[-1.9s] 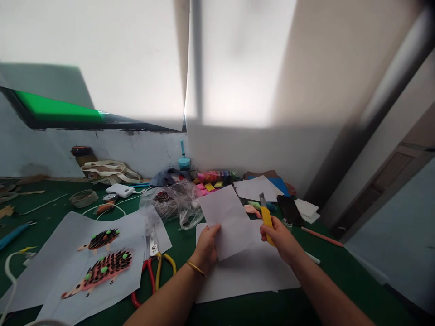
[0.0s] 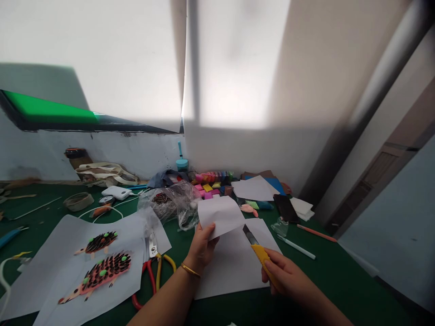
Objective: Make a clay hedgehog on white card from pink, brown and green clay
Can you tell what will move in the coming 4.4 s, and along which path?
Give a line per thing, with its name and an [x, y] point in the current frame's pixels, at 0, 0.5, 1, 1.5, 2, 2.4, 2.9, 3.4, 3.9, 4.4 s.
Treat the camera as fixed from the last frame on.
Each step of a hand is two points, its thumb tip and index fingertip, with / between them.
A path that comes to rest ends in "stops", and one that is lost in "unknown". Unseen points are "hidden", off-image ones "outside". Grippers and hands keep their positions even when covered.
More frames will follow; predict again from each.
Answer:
small white paper sheet: [222, 216] [222, 218] [225, 217] [224, 217] [223, 217] [224, 217] [225, 218] [225, 219] [231, 241] [228, 236]
yellow utility knife: [260, 254] [261, 254] [262, 253] [262, 253] [263, 252] [263, 252] [263, 252] [264, 255] [278, 271] [274, 262]
left hand: [214, 223]/[209, 214] [215, 224]/[210, 214] [218, 225]/[213, 213] [217, 224]/[212, 212] [216, 224]/[211, 211] [218, 225]/[213, 213] [217, 225]/[212, 212] [218, 228]/[213, 217] [221, 248]/[217, 251] [250, 255]/[251, 238]
right hand: [264, 257]/[256, 249] [264, 258]/[256, 250] [265, 256]/[258, 249] [266, 255]/[259, 248] [267, 254]/[262, 248] [266, 254]/[261, 247] [267, 255]/[261, 248] [270, 260]/[263, 250] [283, 280]/[275, 264] [284, 270]/[273, 256]

